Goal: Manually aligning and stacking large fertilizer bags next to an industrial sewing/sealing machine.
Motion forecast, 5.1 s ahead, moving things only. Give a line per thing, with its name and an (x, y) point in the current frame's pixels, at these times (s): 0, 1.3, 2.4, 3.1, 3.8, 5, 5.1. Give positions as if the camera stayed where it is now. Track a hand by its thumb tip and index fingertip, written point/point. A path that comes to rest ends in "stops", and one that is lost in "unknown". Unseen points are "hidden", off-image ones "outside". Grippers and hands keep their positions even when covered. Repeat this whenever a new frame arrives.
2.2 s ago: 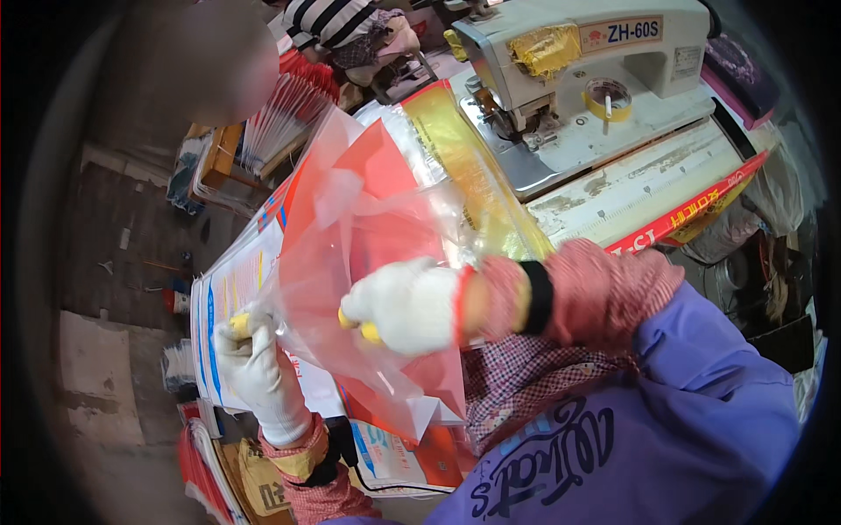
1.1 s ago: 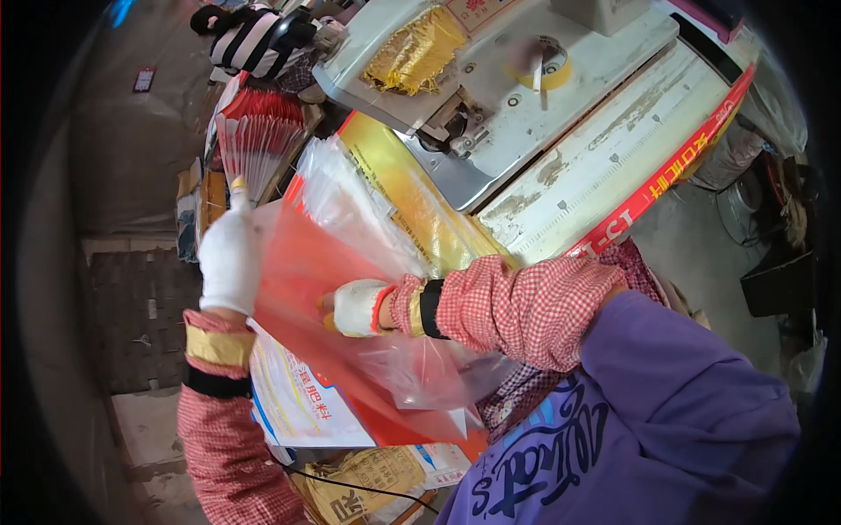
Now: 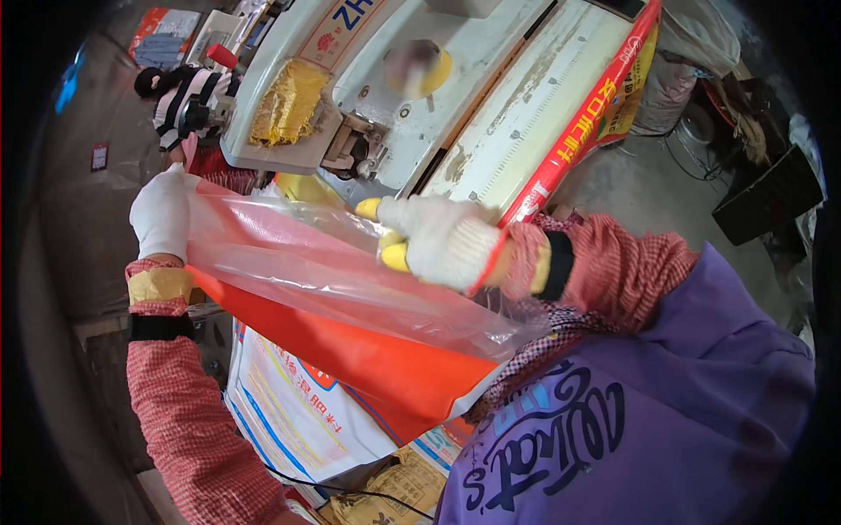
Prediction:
orange and white fertilizer bag with clear liner: (335, 341) (398, 321) (343, 301) (319, 268) (313, 291) (288, 287) (290, 297)
left hand: (177, 173)/(179, 182) (326, 179)/(329, 166) (290, 203)/(293, 194) (364, 420)/(397, 406) (434, 452)/(417, 445) (423, 404)/(419, 397) (456, 418)/(459, 408)
right hand: (392, 258)/(376, 212) (531, 268)/(527, 258) (398, 218)/(395, 213) (392, 230)/(388, 222) (370, 232)/(361, 223) (353, 250)/(360, 240) (347, 250)/(355, 240)

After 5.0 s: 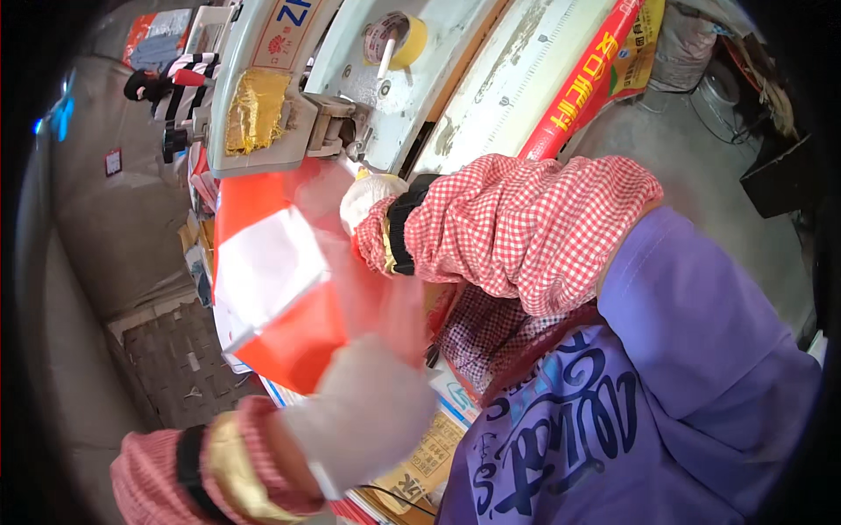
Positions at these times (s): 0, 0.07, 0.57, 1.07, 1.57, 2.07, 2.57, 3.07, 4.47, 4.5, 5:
orange and white fertilizer bag with clear liner: (289, 276) (292, 284) (286, 265) (285, 296) (296, 299) (300, 294) (295, 300) (300, 278) (262, 222) (255, 216) (291, 278)
left hand: (405, 389)/(403, 382) (440, 402)/(445, 391) (394, 410)/(378, 397) (434, 388)/(433, 383) (450, 392)/(440, 395) (457, 395)/(454, 397) (435, 394)/(432, 386) (466, 362)/(471, 327) (387, 303)/(389, 276) (358, 287)/(358, 257) (452, 342)/(447, 336)
right hand: (359, 227)/(364, 216) (353, 227)/(360, 217) (361, 237)/(366, 230) (349, 268)/(350, 261) (367, 275)/(367, 268) (387, 286)/(385, 278) (370, 230)/(362, 228) (407, 234)/(391, 196) (371, 213)/(373, 208) (372, 214)/(374, 209) (385, 197)/(391, 188)

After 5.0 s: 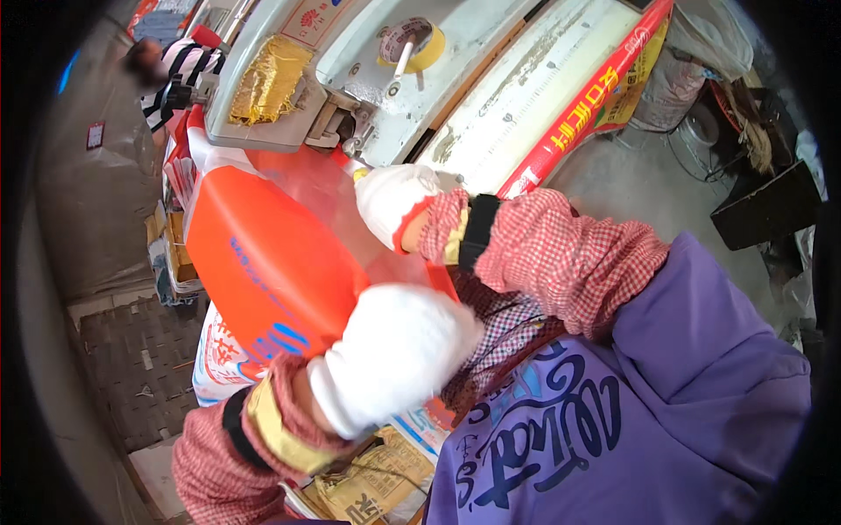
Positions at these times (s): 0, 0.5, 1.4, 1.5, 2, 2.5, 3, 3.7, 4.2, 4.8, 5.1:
orange and white fertilizer bag with clear liner: (269, 269) (213, 230) (161, 344) (161, 341) (179, 309) (327, 342) (326, 387) (319, 381) (350, 397) (332, 395) (330, 417)
left hand: (441, 349)/(436, 342) (323, 170)/(315, 178) (171, 383)/(135, 372) (197, 381)/(159, 365) (173, 407)/(161, 398) (287, 447)/(287, 445) (381, 471)/(385, 447) (408, 459)/(421, 443) (450, 478)/(441, 468) (431, 474)/(436, 455) (425, 474)/(425, 454)
right hand: (374, 200)/(380, 191) (348, 219)/(342, 196) (270, 311)/(246, 298) (264, 294)/(238, 280) (312, 239)/(285, 226) (234, 308)/(201, 296) (342, 274)/(319, 258) (359, 251)/(359, 247) (355, 350)/(354, 347) (340, 420)/(346, 417) (311, 308)/(298, 291)

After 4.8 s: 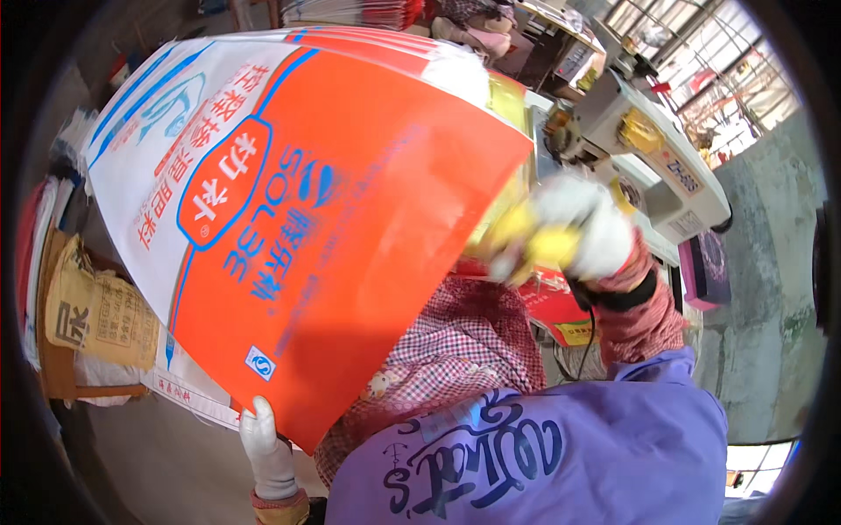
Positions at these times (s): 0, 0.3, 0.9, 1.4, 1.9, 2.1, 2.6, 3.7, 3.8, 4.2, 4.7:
orange and white fertilizer bag with clear liner: (276, 203) (276, 213) (263, 220) (254, 212) (255, 205) (242, 216) (249, 223) (207, 356) (213, 352) (233, 341) (246, 336)
left hand: (255, 398)/(273, 382) (257, 392)/(263, 368) (256, 390)/(265, 374) (239, 403)/(243, 378) (234, 405)/(237, 379) (238, 408)/(247, 397) (266, 404)/(277, 407) (285, 442)/(292, 449) (288, 443)/(290, 450) (279, 415)/(285, 420) (249, 314)/(220, 292)
right hand: (518, 246)/(497, 251) (436, 152)/(429, 131) (448, 191)/(453, 164) (455, 154)/(471, 141) (449, 131)/(447, 123) (453, 173)/(451, 175) (376, 199)/(380, 183) (307, 285)/(311, 270) (309, 275)/(320, 264) (313, 268)/(312, 262) (354, 332)/(342, 316)

